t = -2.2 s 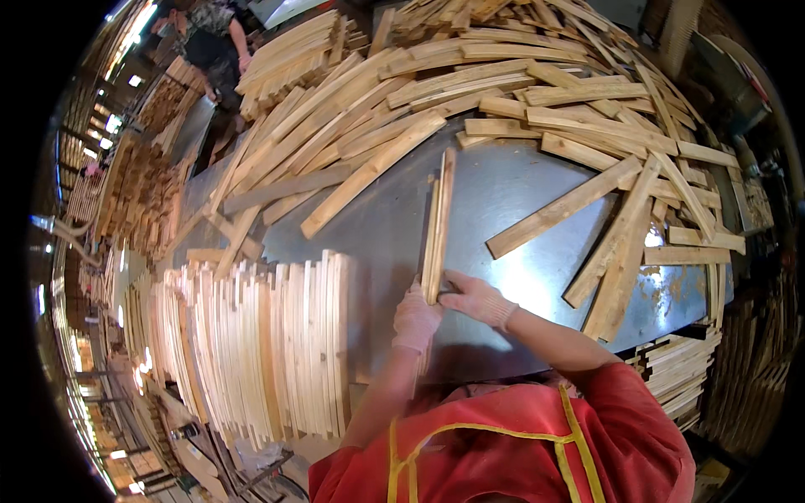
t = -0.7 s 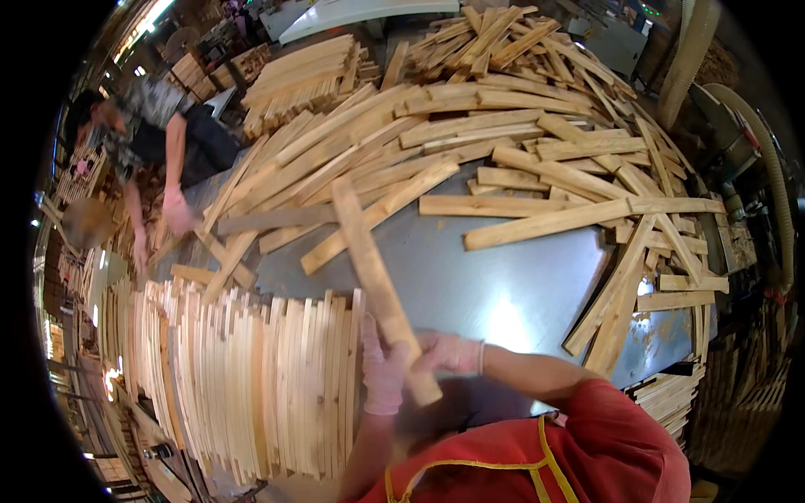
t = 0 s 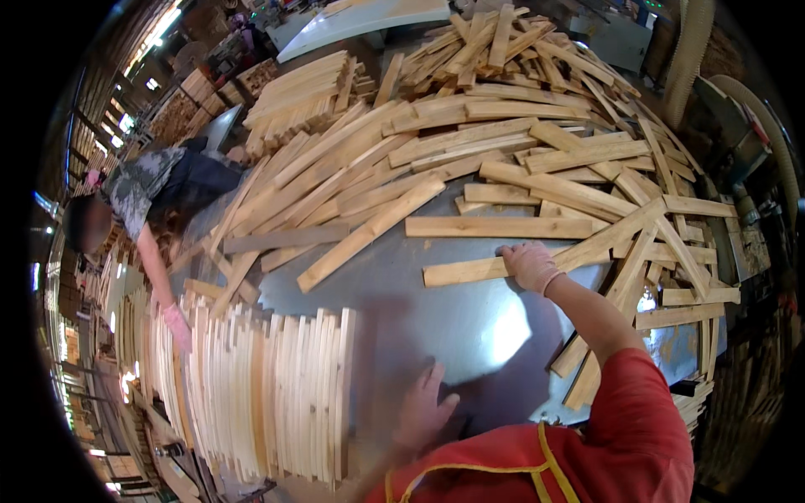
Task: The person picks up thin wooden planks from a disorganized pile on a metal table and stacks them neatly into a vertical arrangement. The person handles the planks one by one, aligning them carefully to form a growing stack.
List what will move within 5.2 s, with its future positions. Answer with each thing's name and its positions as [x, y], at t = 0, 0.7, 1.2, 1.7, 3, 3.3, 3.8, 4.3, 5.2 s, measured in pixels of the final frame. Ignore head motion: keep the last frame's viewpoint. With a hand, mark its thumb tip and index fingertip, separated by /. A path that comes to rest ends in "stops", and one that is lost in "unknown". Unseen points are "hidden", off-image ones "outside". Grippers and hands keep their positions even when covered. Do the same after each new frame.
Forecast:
thin wooden plank: [503, 267] [369, 375] hidden hidden hidden hidden hidden hidden hidden
thin wooden plank: [608, 236] [578, 284] [485, 367] [386, 387] hidden hidden hidden hidden hidden
thin wooden plank: [616, 287] [616, 287] [606, 313] [463, 370] hidden hidden hidden hidden hidden
bundle of wooden planks: hidden hidden hidden hidden [394, 379] [377, 311] [375, 378] [365, 379] [350, 386]
pair of wooden planks: hidden hidden hidden hidden hidden hidden [409, 309] [409, 309] [468, 231]
left hand: [458, 399]/[438, 364] [362, 431]/[342, 409] [448, 407]/[429, 376] [396, 424]/[385, 422] [367, 398]/[350, 393] [348, 364]/[314, 347] [340, 422]/[330, 401] [351, 429]/[332, 406] [369, 420]/[344, 396]
right hand: [510, 271]/[506, 252] [538, 329]/[526, 300] [608, 274]/[631, 268] [463, 364]/[466, 354] [390, 382]/[396, 365] [383, 351]/[389, 314] [392, 416]/[384, 393] [367, 416]/[369, 393] [515, 239]/[509, 210]

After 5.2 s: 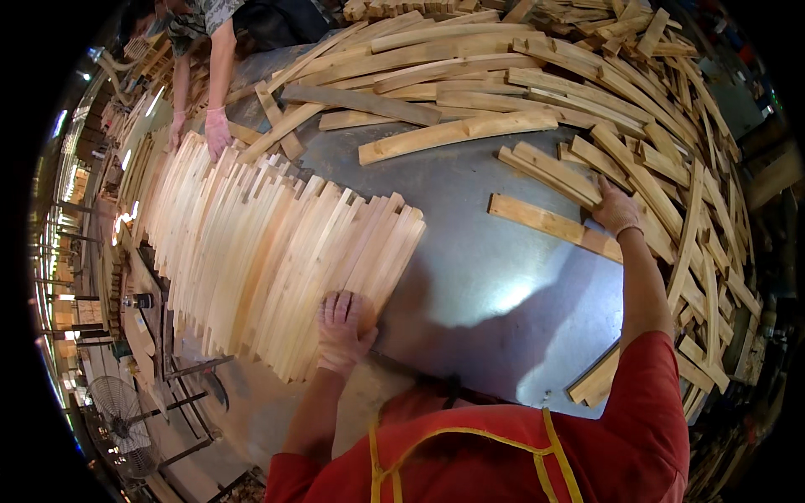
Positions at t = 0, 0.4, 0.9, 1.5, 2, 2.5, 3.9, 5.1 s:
pair of wooden planks: [560, 179] [543, 249] [409, 286] [388, 285] hidden hidden hidden hidden
thin wooden plank: [553, 225] [553, 225] [553, 225] [553, 225] [553, 225] [553, 225] [539, 233] hidden
thin wooden plank: hidden hidden [631, 351] [612, 270] [607, 251] [579, 274] [449, 251] hidden
thin wooden plank: hidden hidden hidden [691, 204] [667, 236] [626, 235] [562, 222] hidden
thin wooden plank: hidden hidden hidden [637, 349] [637, 349] [637, 349] [637, 349] [631, 324]
left hand: [372, 331]/[358, 296] [374, 330]/[358, 298] [391, 346]/[377, 317] [371, 347]/[365, 317] [377, 347]/[370, 319] [384, 341]/[373, 310] [399, 308]/[381, 276] [482, 368]/[481, 329]
right hand: [591, 210]/[597, 180] [542, 275]/[541, 265] [405, 318]/[414, 304] [645, 236]/[673, 235] [646, 236]/[667, 243] [582, 264]/[605, 258] [579, 303]/[600, 266] [585, 333]/[575, 318]

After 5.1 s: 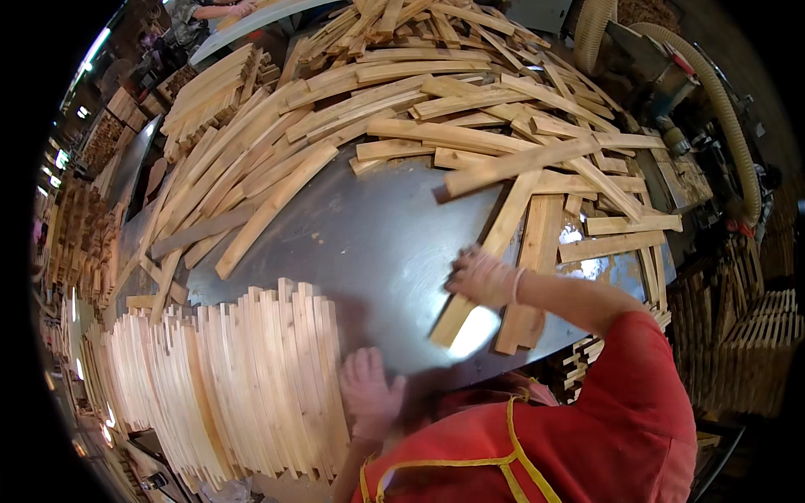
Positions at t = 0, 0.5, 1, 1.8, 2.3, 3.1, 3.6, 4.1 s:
thin wooden plank: [488, 258] [406, 295] [327, 398] hidden hidden hidden hidden hidden
thin wooden plank: [518, 166] [447, 203] [318, 415] hidden hidden hidden hidden hidden
bundle of wooden planks: hidden hidden hidden [365, 331] [339, 206] [362, 335] [315, 325] [279, 382]
left hand: [400, 379]/[372, 350] [412, 371]/[383, 351] [335, 438]/[307, 433] [345, 363]/[319, 370] [299, 296]/[237, 281] [323, 372]/[309, 364] [275, 363]/[252, 356] [227, 417]/[219, 411]
right hand: [471, 293]/[453, 287] [497, 218]/[485, 187] [360, 377]/[362, 349] [376, 327]/[379, 305] [362, 255]/[358, 202] [400, 348]/[401, 324] [322, 366]/[328, 344] [241, 402]/[254, 400]

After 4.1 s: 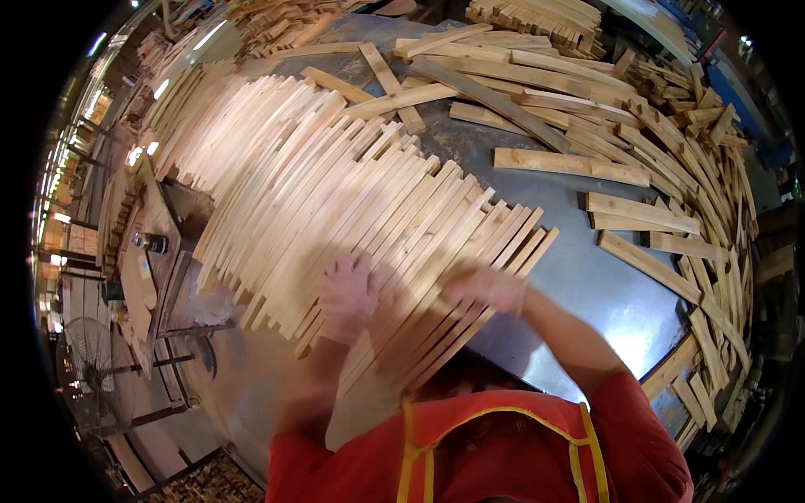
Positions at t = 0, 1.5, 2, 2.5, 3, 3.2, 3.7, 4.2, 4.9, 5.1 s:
thin wooden plank: hidden [619, 260] [552, 256] [591, 223] [499, 290] hidden hidden hidden hidden hidden
thin wooden plank: hidden hidden [715, 270] [715, 270] [713, 264] [710, 263] [642, 256] [557, 298] [495, 271] hidden
thin wooden plank: hidden hidden hidden hidden [750, 335] [750, 335] [718, 300] [649, 334] [519, 297] [521, 292]
left hand: [373, 275]/[368, 261] [620, 299]/[607, 277] [558, 294]/[550, 269] [535, 318]/[536, 298] [556, 357]/[553, 337] [587, 356]/[582, 329] [599, 311]/[588, 278] [500, 376]/[503, 350] [474, 327]/[480, 297] [475, 327]/[484, 297]
right hand: [444, 289]/[443, 293] [625, 309]/[610, 301] [626, 264]/[627, 243] [555, 327]/[544, 326] [674, 287]/[695, 286] [665, 289]/[684, 290] [695, 296]/[700, 286] [639, 316]/[632, 317] [566, 257]/[566, 244] [604, 247]/[611, 233]

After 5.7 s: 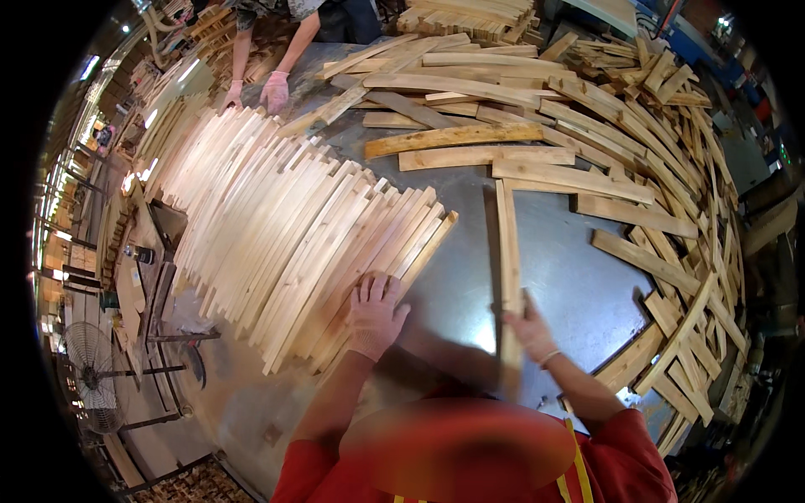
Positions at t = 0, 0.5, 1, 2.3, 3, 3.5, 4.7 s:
pair of wooden planks: [509, 287] [429, 266] hidden hidden hidden hidden hidden
pair of wooden planks: [572, 180] [571, 179] [536, 206] [499, 346] hidden hidden hidden
thin wooden plank: hidden hidden hidden hidden [489, 300] [483, 296] [457, 293]
thin wooden plank: hidden hidden hidden hidden [577, 390] [538, 254] [465, 294]
left hand: [404, 310]/[393, 278] [422, 309]/[421, 272] [420, 312]/[418, 276] [471, 332]/[462, 307] [389, 377]/[388, 350] [519, 340]/[499, 298] [437, 346]/[443, 317]
right hand: [504, 314]/[520, 290] [556, 196]/[557, 160] [570, 241]/[564, 192] [518, 341]/[499, 320] [544, 412]/[544, 379] [526, 272]/[527, 244] [521, 221]/[547, 203]

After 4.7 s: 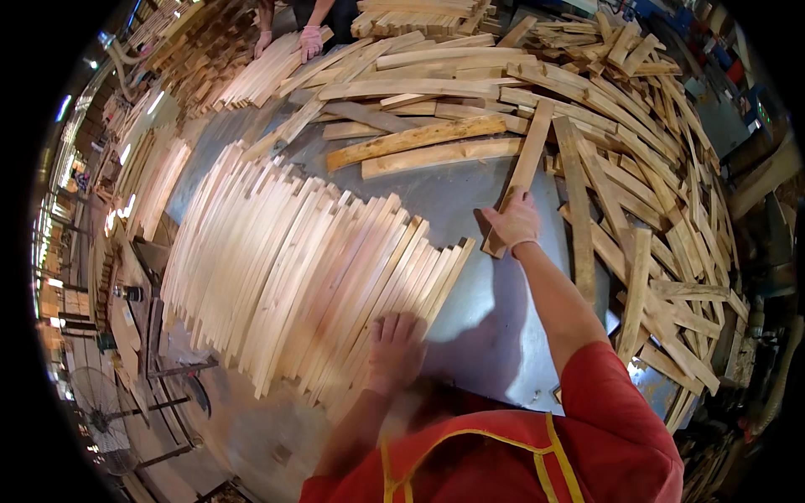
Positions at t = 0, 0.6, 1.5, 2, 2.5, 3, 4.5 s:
thin wooden plank: [519, 179] [531, 221] [531, 221] [530, 200] [522, 246] [447, 309] hidden
thin wooden plank: [634, 292] [550, 188] [591, 220] stops
thin wooden plank: hidden hidden [550, 280] [606, 253] [588, 286] [457, 313] [466, 306]
thin wooden plank: hidden hidden [555, 299] [555, 299] [555, 299] [555, 299] [643, 185]
left hand: [421, 351]/[423, 322] [419, 351]/[419, 321] [425, 354]/[424, 325] [515, 281]/[519, 243] [490, 319]/[478, 280] [427, 378]/[420, 346] [452, 346]/[458, 311]
right hand: [494, 214]/[518, 192] [531, 254]/[550, 223] [547, 374]/[565, 345] [595, 272]/[618, 251] [582, 302]/[579, 279] [458, 354]/[463, 333] [634, 226]/[652, 213]

